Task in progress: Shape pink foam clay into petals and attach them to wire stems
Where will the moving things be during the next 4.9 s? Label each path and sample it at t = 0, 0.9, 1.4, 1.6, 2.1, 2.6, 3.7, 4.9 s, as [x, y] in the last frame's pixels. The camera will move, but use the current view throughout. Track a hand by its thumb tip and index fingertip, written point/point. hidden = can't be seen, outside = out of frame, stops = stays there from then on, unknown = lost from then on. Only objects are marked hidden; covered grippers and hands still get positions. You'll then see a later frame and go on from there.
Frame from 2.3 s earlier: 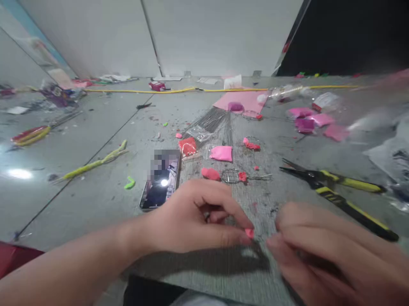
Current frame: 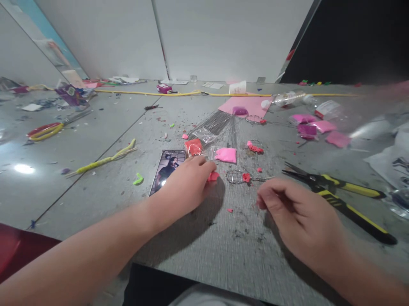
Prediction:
left hand: [211, 180]/[212, 178] [235, 195]/[233, 201] [250, 215]/[242, 219] [248, 216]/[243, 220] [244, 220]/[240, 229] [254, 215]/[245, 221] [255, 227]/[241, 228] [251, 219]/[240, 225]
right hand: [263, 189]/[264, 204] [254, 195]/[253, 199] [254, 218]/[238, 210] [256, 216]/[239, 212] [242, 218]/[246, 214] [250, 216]/[248, 208] [255, 214]/[245, 216] [256, 216]/[238, 214]

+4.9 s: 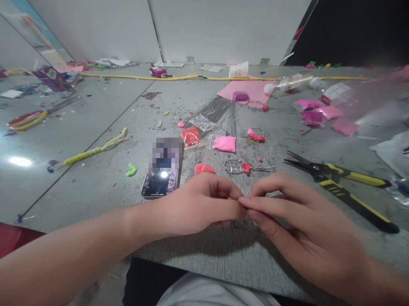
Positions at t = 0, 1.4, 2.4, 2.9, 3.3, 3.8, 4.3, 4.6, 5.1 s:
tiny pink clay petal: hidden [268, 208] [273, 188] [276, 192] [281, 205] [278, 204] [277, 204] stops
left hand: [251, 212]/[239, 218] [250, 197]/[248, 207] [230, 200]/[230, 206] [270, 206]/[271, 202] [269, 211]/[273, 203] [273, 213]/[272, 206] [272, 213]/[272, 208] [269, 211]/[271, 206] [272, 213]/[274, 206]
right hand: [256, 208]/[236, 207] [259, 208]/[262, 209] [265, 186]/[265, 194] [270, 188]/[267, 191] [272, 206]/[274, 208] [265, 200]/[266, 203] [264, 203]/[265, 204] [262, 201]/[263, 202] [265, 200]/[267, 205]

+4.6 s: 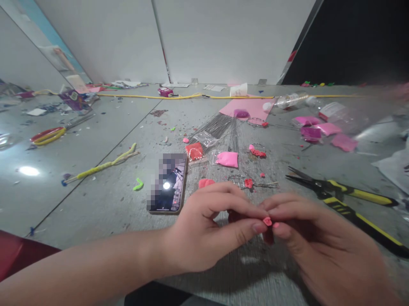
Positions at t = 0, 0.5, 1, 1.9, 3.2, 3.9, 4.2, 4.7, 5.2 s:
small coral-pink clay rosebud: [267, 222] [268, 223] [269, 226] [276, 245] [258, 226] [237, 229] stops
coral-pink foam clay lump: [206, 183] [206, 183] [206, 183] [206, 183] [206, 183] [211, 186] [213, 187] [231, 212] [228, 201]
left hand: [270, 231]/[271, 226] [272, 233]/[274, 226] [273, 235]/[273, 230] [282, 261]/[289, 251] [262, 233]/[260, 229] [213, 197]/[228, 202] [210, 190]/[215, 187] [240, 222]/[236, 220] [236, 206]/[234, 200]
right hand: [263, 220]/[264, 222] [266, 220]/[268, 224] [266, 222]/[268, 227] [265, 242]/[275, 244] [282, 200]/[280, 226] [260, 197]/[265, 218] [260, 197]/[264, 217] [251, 215]/[245, 215] [268, 202]/[273, 222]

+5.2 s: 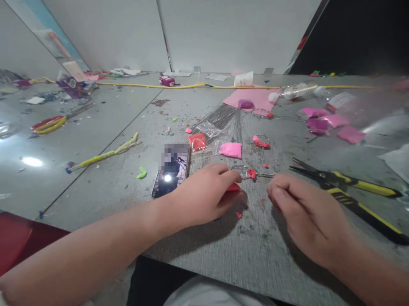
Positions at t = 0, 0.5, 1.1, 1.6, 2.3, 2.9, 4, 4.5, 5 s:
small coral-pink clay rosebud: [239, 215] [239, 215] [239, 215] [239, 215] [239, 215] [239, 215] [273, 214] [276, 215] [281, 221]
coral-pink foam clay lump: [233, 188] [228, 183] [221, 176] stops
tiny pink clay petal: hidden hidden hidden [261, 217] [275, 201] [275, 192] [287, 216] [283, 214] hidden
left hand: [240, 194]/[237, 189] [243, 190]/[249, 183] [262, 205]/[251, 213] [259, 217]/[251, 223] [244, 206]/[246, 203] [237, 214]/[233, 213] [276, 215]/[281, 218] [275, 214]/[280, 212] [283, 232]/[294, 218]
right hand: [272, 189]/[277, 208] [258, 195]/[256, 200] [267, 211]/[245, 201] [260, 216]/[254, 207] [266, 202]/[260, 195] [268, 194]/[264, 196] [276, 214]/[278, 216] [276, 212]/[278, 213] [275, 220]/[282, 213]

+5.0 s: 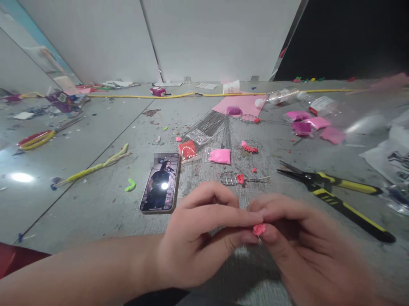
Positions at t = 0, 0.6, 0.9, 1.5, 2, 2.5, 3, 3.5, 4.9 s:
small coral-pink clay rosebud: [259, 229] [260, 248] [261, 249] [240, 223] [232, 218] [230, 214] stops
coral-pink foam clay lump: [206, 185] [206, 185] hidden hidden hidden hidden [217, 182] [240, 191] hidden
left hand: [260, 242]/[268, 227] [262, 249]/[282, 245] [268, 256]/[267, 249] [237, 220]/[242, 224] [235, 221]/[236, 214] [225, 207]/[231, 206] [219, 185]/[220, 174] [241, 182]/[246, 170] [212, 175]/[207, 167]
right hand: [255, 228]/[258, 222] [247, 242]/[251, 235] [249, 237]/[253, 238] [250, 188]/[256, 205] [245, 185]/[248, 192] [243, 185]/[249, 193] [246, 179]/[249, 186] [244, 182]/[241, 181] [251, 182]/[244, 179]

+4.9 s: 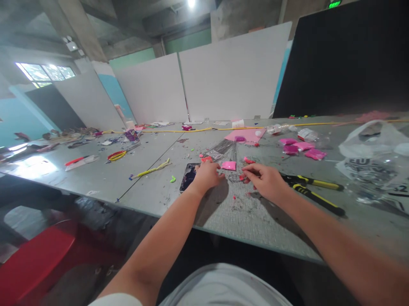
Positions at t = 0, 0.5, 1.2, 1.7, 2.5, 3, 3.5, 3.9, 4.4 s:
left hand: [223, 175]/[219, 171] [239, 176]/[236, 180] [239, 178]/[235, 180] [242, 179]/[236, 181] [239, 173]/[234, 178] [238, 173]/[233, 178] [240, 176]/[233, 181] [239, 175]/[234, 180] [236, 169]/[233, 173]
right hand: [243, 172]/[241, 173] [238, 174]/[231, 173] [237, 175]/[231, 173] [235, 177]/[237, 173] [239, 174]/[234, 174] [242, 170]/[244, 170] [244, 166]/[245, 172] [238, 174]/[239, 174] [245, 170]/[241, 169]

